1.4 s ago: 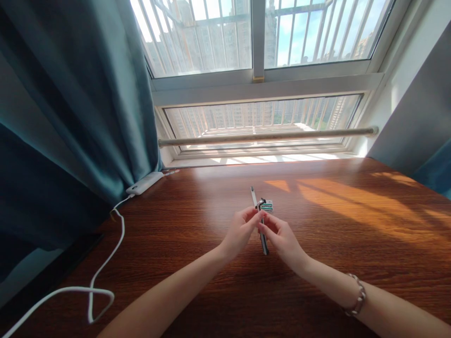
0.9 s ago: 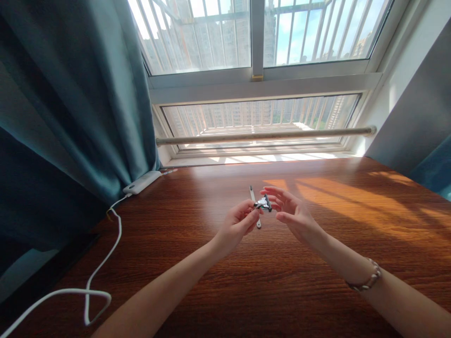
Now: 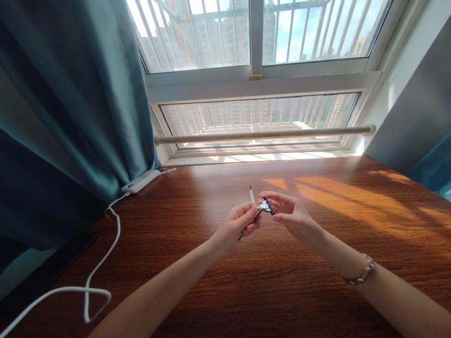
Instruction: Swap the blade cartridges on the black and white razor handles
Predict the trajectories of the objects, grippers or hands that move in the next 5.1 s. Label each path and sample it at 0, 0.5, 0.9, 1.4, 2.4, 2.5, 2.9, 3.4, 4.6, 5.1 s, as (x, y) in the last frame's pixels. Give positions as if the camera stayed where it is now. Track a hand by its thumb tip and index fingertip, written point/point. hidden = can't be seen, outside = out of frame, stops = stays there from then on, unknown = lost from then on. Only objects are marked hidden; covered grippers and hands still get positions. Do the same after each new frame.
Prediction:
black and silver razor handle: (251, 223) (250, 224) (250, 224) (249, 225) (249, 226) (249, 226) (247, 223) (246, 221) (223, 240) (220, 243)
green and black blade cartridge: (270, 207) (270, 206) (269, 206) (269, 206) (270, 209) (271, 209) (275, 199) (274, 198) (273, 234) (272, 233)
white toothbrush: (253, 200) (253, 200) (253, 200) (253, 200) (253, 200) (253, 200) (253, 200) (253, 200) (253, 200) (243, 214)
left hand: (259, 208)/(259, 221) (259, 208)/(258, 221) (259, 208)/(259, 220) (259, 209)/(259, 221) (260, 211)/(257, 223) (259, 210)/(257, 223) (254, 203)/(259, 216) (253, 200)/(257, 215) (226, 222)/(233, 228) (225, 230)/(236, 228)
right hand: (272, 218)/(264, 198) (271, 217)/(263, 198) (271, 217)/(263, 198) (271, 217)/(262, 200) (273, 222)/(264, 203) (275, 219)/(266, 201) (280, 204)/(269, 196) (279, 204)/(269, 195) (264, 221)/(265, 222) (254, 215)/(255, 207)

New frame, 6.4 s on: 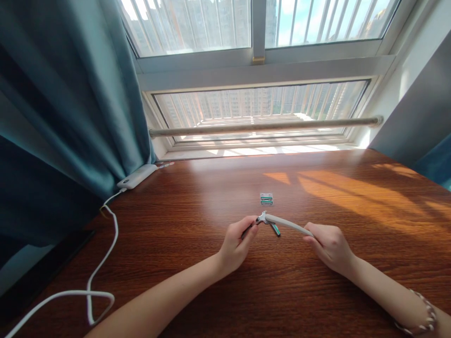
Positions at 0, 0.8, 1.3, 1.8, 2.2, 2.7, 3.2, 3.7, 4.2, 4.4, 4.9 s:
white toothbrush: (290, 225) (294, 219) (293, 222) (290, 224) (291, 217) (291, 216) (292, 221) (292, 225) (296, 219) (293, 216) (290, 224)
right hand: (305, 236)/(308, 242) (306, 233)/(314, 243) (305, 231)/(314, 239) (304, 232)/(316, 242) (305, 230)/(315, 241) (306, 228)/(316, 240) (305, 230)/(315, 241) (307, 232)/(315, 242) (309, 228)/(315, 240) (308, 226)/(314, 237) (306, 232)/(309, 238)

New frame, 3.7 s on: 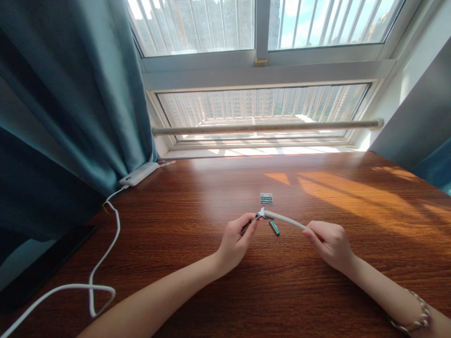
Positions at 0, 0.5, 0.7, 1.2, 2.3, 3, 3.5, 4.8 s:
black and silver razor handle: (248, 225) (248, 227) (249, 227) (251, 221) (251, 237) (248, 237) (250, 241) (248, 236)
right hand: (305, 231)/(313, 242) (308, 227)/(313, 239) (306, 225)/(312, 236) (304, 231)/(307, 237) (300, 234)/(304, 237) (300, 234)/(305, 238) (299, 237)/(303, 242) (302, 233)/(305, 238)

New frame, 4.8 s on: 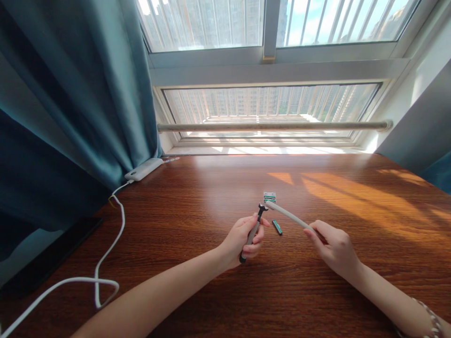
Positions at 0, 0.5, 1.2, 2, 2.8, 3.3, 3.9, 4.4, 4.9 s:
black and silver razor handle: (252, 234) (254, 234) (253, 232) (253, 221) (252, 233) stops

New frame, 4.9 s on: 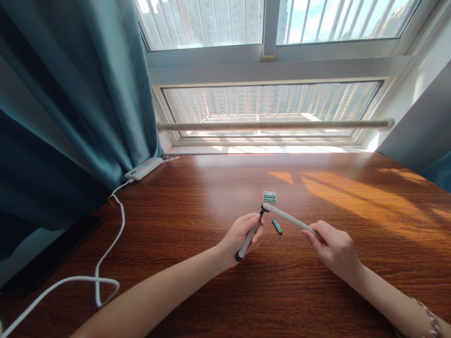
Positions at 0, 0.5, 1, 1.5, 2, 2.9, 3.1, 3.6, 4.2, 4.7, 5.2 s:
black and silver razor handle: (251, 233) (251, 233) (251, 233) (254, 230) (254, 221) (249, 215) (250, 212) (249, 214) (253, 238) (254, 235) (244, 224)
white toothbrush: (291, 219) (291, 219) (290, 220) (290, 219) (291, 223) (291, 222) (291, 222) (297, 214) (296, 218) (296, 213) (297, 206)
left hand: (259, 215)/(264, 223) (259, 215)/(264, 225) (260, 215)/(264, 225) (260, 215)/(261, 223) (261, 220)/(262, 223) (254, 216)/(258, 212) (249, 213)/(255, 209) (252, 215)/(256, 213) (265, 223)/(261, 225) (260, 216)/(266, 224) (254, 210)/(251, 214)
right hand: (306, 234)/(310, 237) (307, 234)/(310, 237) (306, 234)/(309, 237) (308, 236)/(308, 240) (309, 238)/(310, 242) (309, 236)/(312, 240) (308, 237)/(311, 240) (308, 232)/(312, 238) (309, 236)/(313, 240) (309, 234)/(313, 238) (311, 225)/(308, 231)

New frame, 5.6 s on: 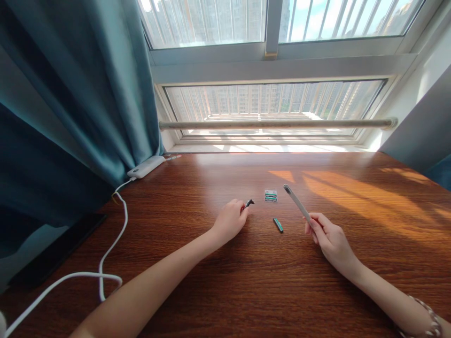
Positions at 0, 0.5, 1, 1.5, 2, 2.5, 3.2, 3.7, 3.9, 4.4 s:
black and silver razor handle: (245, 207) (246, 207) (237, 218) stops
green and black blade cartridge: (278, 225) (278, 225) (278, 225) (287, 229) (295, 243) (295, 244) (284, 226) stops
white toothbrush: (300, 206) (296, 212) (300, 214) (304, 213) (297, 223) (298, 225) (310, 233) (307, 221) (308, 231) (307, 222)
left hand: (249, 208)/(245, 216) (248, 209)/(244, 212) (280, 237)/(276, 217) (295, 242)/(288, 224) (302, 262)/(298, 236) (301, 266)/(299, 236) (293, 244)/(284, 218) stops
right hand: (311, 222)/(308, 229) (307, 227)/(303, 224) (310, 229)/(305, 227) (306, 230)/(306, 234) (299, 240)/(299, 246) (297, 241)/(300, 251) (328, 235)/(323, 233) (325, 230)/(322, 228) (325, 234)/(321, 231) (324, 229)/(322, 228)

